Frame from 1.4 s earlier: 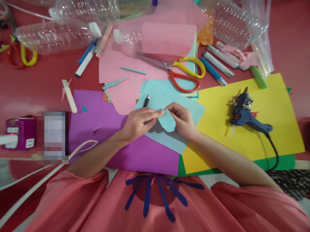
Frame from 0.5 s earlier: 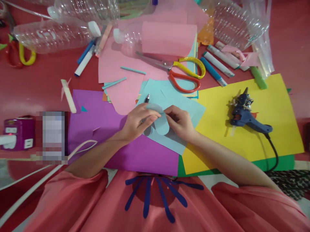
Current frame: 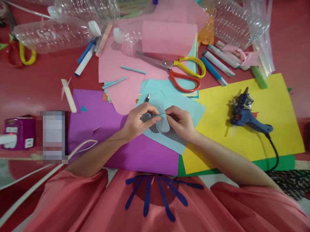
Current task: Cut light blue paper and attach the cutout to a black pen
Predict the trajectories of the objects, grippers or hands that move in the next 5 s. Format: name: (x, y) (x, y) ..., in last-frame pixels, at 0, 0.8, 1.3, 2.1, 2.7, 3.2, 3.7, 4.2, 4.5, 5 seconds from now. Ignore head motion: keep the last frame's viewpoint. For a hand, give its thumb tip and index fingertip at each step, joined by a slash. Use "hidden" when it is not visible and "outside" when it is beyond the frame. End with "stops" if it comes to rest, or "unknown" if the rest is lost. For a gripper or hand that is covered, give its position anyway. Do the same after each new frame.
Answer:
light blue paper cutout: (162, 120) (161, 116) (160, 118) (160, 116) (160, 114) (159, 115) (159, 108) (158, 106) (159, 107) (161, 111)
left hand: (162, 118)/(157, 116) (160, 114)/(158, 115) (157, 112)/(158, 114) (158, 115)/(150, 107) (157, 115)/(150, 108) (160, 114)/(151, 119) (157, 116)/(152, 113) (157, 115)/(163, 113) (158, 115)/(163, 108) (158, 116)/(162, 110)

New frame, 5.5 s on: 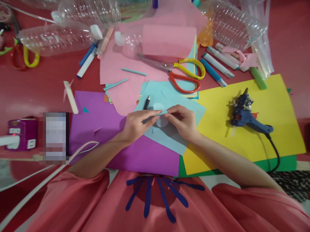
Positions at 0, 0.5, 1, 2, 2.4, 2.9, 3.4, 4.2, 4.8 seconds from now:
left hand: (159, 117)/(164, 114) (158, 115)/(161, 112) (159, 115)/(161, 113) (158, 115)/(158, 116) (158, 115)/(157, 118) (155, 113)/(158, 109) (156, 112)/(157, 110) (154, 111)/(153, 111) (154, 112)/(155, 107)
right hand: (161, 114)/(165, 116) (161, 115)/(164, 115) (166, 113)/(167, 115) (164, 116)/(165, 119) (163, 116)/(164, 119) (165, 111)/(169, 115) (164, 112)/(169, 116) (165, 109)/(171, 113) (164, 111)/(168, 106)

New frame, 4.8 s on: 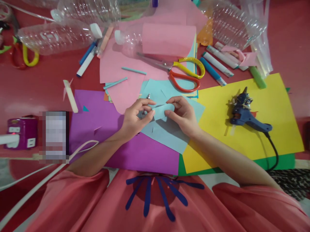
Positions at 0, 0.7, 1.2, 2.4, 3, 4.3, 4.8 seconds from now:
light blue paper cutout: (162, 111) (159, 107) (160, 106) (137, 81) (134, 86) stops
black pen: (144, 112) (144, 112) (144, 112) (144, 112) (144, 113) (116, 89) (116, 89)
left hand: (154, 111)/(155, 106) (157, 111)/(149, 119) (157, 112)/(148, 120) (134, 92)/(128, 103) (146, 110)/(152, 101) (164, 125)/(169, 115) (47, 135)/(28, 122)
right hand: (164, 110)/(168, 105) (158, 113)/(166, 117) (159, 113)/(170, 119) (170, 103)/(170, 107) (175, 103)/(173, 96) (173, 106)/(175, 106) (173, 106)/(175, 106)

